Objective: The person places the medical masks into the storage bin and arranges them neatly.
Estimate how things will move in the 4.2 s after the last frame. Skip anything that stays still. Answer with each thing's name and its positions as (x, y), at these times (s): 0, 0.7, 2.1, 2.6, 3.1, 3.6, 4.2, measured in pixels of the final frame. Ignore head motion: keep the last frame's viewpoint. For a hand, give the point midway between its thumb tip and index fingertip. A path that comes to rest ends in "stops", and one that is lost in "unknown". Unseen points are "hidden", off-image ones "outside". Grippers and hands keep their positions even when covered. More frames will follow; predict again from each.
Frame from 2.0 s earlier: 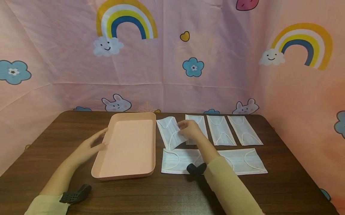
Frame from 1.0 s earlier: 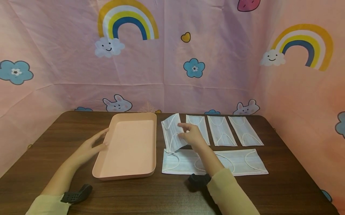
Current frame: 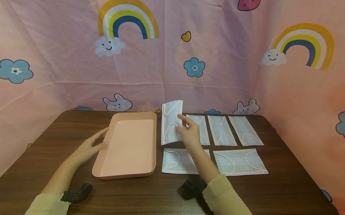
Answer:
light blue medical mask: (172, 122) (151, 127) (129, 139) (125, 140) stops
right hand: (171, 121) (151, 125) (127, 136) (127, 141) (127, 142) (127, 140) (133, 139)

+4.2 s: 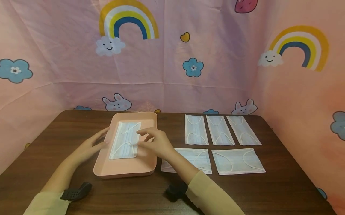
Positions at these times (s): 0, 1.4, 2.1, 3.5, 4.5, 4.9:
light blue medical mask: (186, 161) (186, 161) (186, 161) (186, 157) (174, 140) (161, 137)
right hand: (132, 138) (178, 153) (178, 156) (178, 152) (170, 133) (157, 131)

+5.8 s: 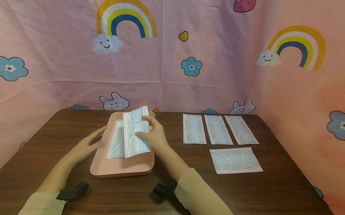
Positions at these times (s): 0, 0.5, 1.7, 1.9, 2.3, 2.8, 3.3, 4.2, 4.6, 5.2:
light blue medical mask: (137, 132) (127, 134) (123, 140) stops
right hand: (133, 126) (124, 127) (122, 132) (122, 133) (123, 138) (122, 138) (122, 137) (138, 145) (157, 147) (182, 148)

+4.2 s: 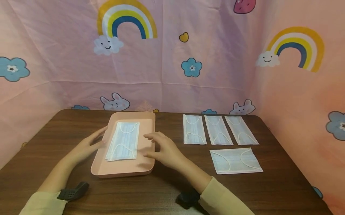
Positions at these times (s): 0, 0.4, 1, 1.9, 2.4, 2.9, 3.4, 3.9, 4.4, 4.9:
light blue medical mask: (236, 161) (236, 161) (236, 161) (236, 161) (236, 161) (236, 161) (237, 162) (236, 165) (233, 163) (227, 158)
right hand: (139, 145) (157, 147) (182, 149) (213, 148) (223, 151) (224, 153) (223, 156) (225, 159) (224, 156) (221, 151)

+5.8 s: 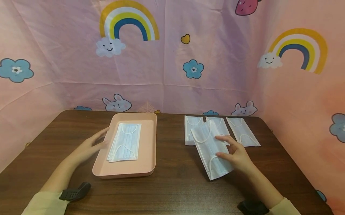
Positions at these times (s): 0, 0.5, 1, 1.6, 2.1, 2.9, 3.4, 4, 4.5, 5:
light blue medical mask: (212, 149) (196, 145) (178, 141) (159, 139) (137, 136) (126, 139) (124, 141) stops
right hand: (210, 146) (195, 141) (178, 136) (159, 133) (136, 129) (126, 130) (125, 135) (126, 139) (127, 141) (126, 137)

